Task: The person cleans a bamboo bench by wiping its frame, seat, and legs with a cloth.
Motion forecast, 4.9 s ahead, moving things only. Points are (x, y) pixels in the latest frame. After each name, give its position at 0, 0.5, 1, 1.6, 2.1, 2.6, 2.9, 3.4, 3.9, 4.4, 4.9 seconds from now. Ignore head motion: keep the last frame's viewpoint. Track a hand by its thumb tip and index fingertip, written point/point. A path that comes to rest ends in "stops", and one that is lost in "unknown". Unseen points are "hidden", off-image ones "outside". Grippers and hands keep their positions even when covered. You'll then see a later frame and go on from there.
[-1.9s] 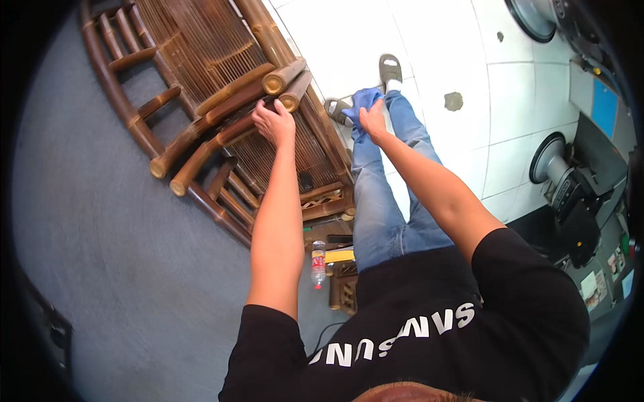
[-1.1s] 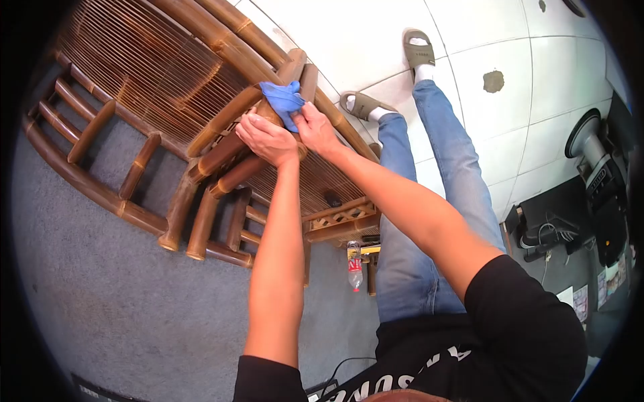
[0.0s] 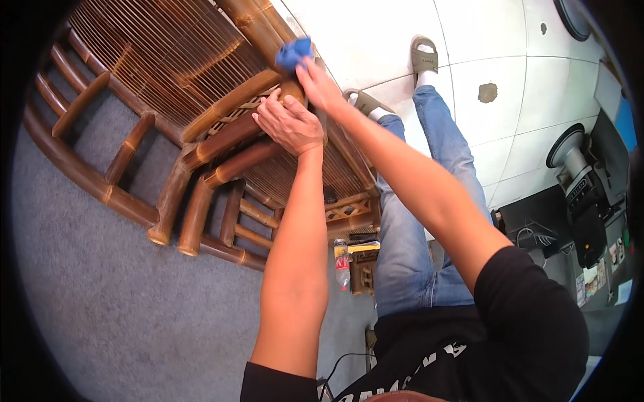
blue cleaning cloth: (294, 54) (276, 41) (322, 98) (323, 96) (324, 51) (322, 64) (330, 77) (309, 35) (290, 38) (301, 49) (310, 75)
right hand: (297, 69)/(296, 59) (283, 58)/(287, 53) (324, 118)/(323, 106) (330, 120)/(329, 111) (332, 51)/(332, 49) (328, 80)/(324, 77) (346, 74)/(341, 80) (310, 45)/(309, 41) (286, 42)/(284, 50) (306, 51)/(304, 60) (294, 60)/(296, 78)

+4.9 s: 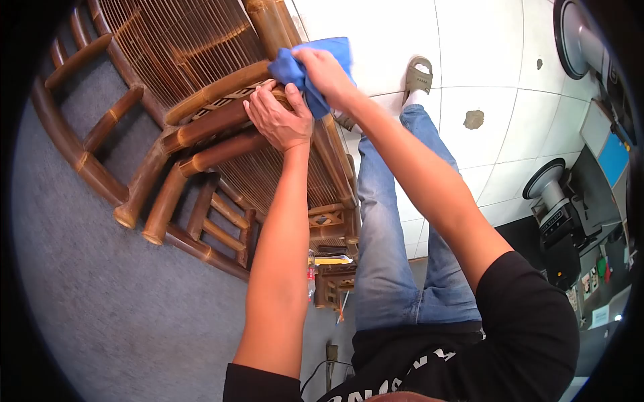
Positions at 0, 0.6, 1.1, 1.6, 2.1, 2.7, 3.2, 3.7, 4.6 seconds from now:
blue cleaning cloth: (307, 68) (300, 65) (265, 24) (313, 87) (313, 79) (329, 105) (326, 121) (337, 120) (313, 81)
left hand: (290, 83)/(275, 83) (291, 83)/(257, 81) (289, 84)/(261, 81) (288, 84)/(265, 81) (286, 86)/(272, 84) stops
right hand: (295, 50)/(292, 69) (311, 76)/(294, 83) (259, 42)/(262, 29) (310, 80)/(310, 75) (315, 86)/(314, 86) (324, 117)/(328, 115) (320, 133)/(321, 130) (350, 122)/(346, 123) (312, 79)/(311, 82)

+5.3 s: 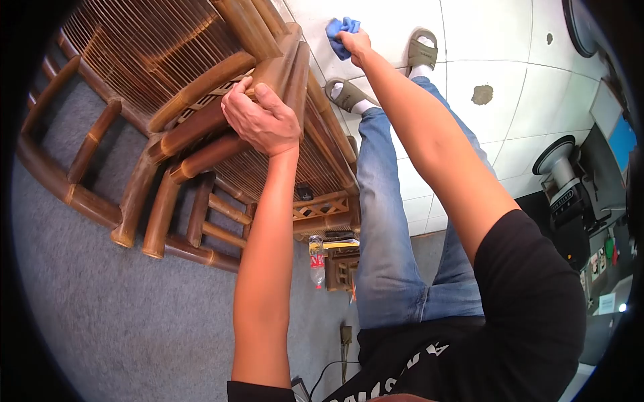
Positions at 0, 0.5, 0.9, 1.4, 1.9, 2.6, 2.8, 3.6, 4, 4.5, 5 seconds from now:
blue cleaning cloth: (341, 34) (302, 64) (345, 68) (347, 141) (325, 116) (356, 190) (353, 188) (358, 160) (361, 211) (315, 96) (348, 155)
right hand: (332, 36)/(341, 32) (308, 84)/(304, 73) (349, 61)/(342, 63) (344, 163)/(354, 152) (319, 140)/(320, 120) (353, 212)/(353, 204) (351, 212)/(352, 203) (354, 179)/(357, 175) (366, 219)/(368, 218) (324, 89)/(308, 95) (343, 152)/(349, 155)

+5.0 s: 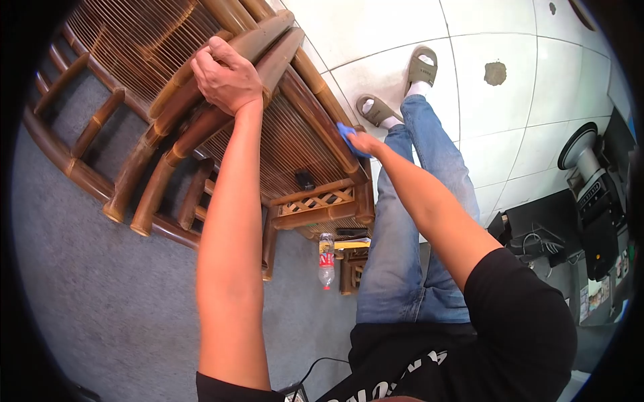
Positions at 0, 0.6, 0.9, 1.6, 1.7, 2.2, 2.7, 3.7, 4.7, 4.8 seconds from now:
blue cleaning cloth: (349, 138) (315, 53) (364, 139) (221, 8) (240, 3) (274, 24) outside hidden hidden hidden
left hand: (215, 40)/(219, 48) (216, 41)/(222, 45) (216, 41)/(223, 45) (216, 38)/(214, 47) (216, 38)/(214, 48) (212, 37)/(209, 46) (211, 39)/(201, 47) (203, 46)/(200, 52) (208, 43)/(202, 49) (212, 42)/(205, 48)
right hand: (343, 133)/(352, 140) (313, 92)/(302, 79) (359, 156)/(356, 153) (243, 23)/(251, 10) (254, 26)/(264, 13) (285, 18)/(284, 30) outside unknown

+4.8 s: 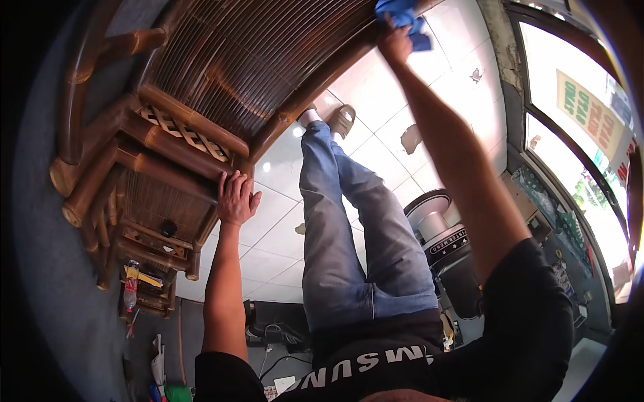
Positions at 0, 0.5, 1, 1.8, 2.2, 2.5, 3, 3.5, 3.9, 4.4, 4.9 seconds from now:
blue cleaning cloth: (402, 18) (271, 149) (399, 21) outside (358, 34) (318, 70) outside (352, 39) (347, 66) outside outside
left hand: (260, 192)/(250, 179) (262, 192)/(250, 181) (243, 126)/(229, 118) unknown
right hand: (383, 30)/(385, 13) (287, 154)/(271, 147) (432, 16)/(426, 12) outside (355, 63)/(350, 45) (332, 69)/(329, 74) outside (354, 67)/(352, 60) (359, 68)/(355, 60) outside (433, 1)/outside

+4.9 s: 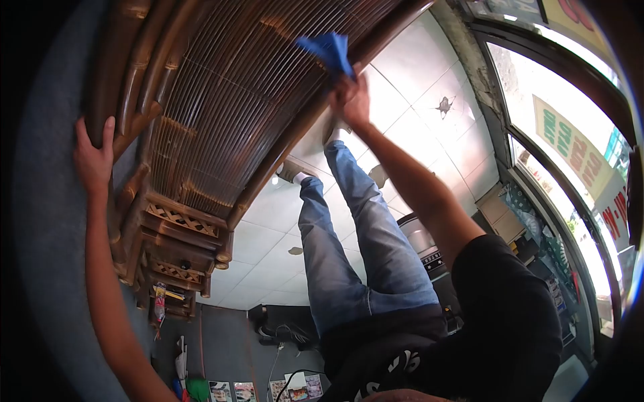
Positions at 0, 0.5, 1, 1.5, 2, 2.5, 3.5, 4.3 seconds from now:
blue cleaning cloth: (330, 51) (384, 28) (410, 11) (294, 162) (411, 7) (329, 71) outside (292, 51)
right hand: (333, 93)/(335, 87) (402, 34)/(391, 23) (400, 20)/(404, 30) (295, 142)/(298, 139) (407, 6)/outside (322, 93)/(331, 73) outside (317, 53)/(310, 45)

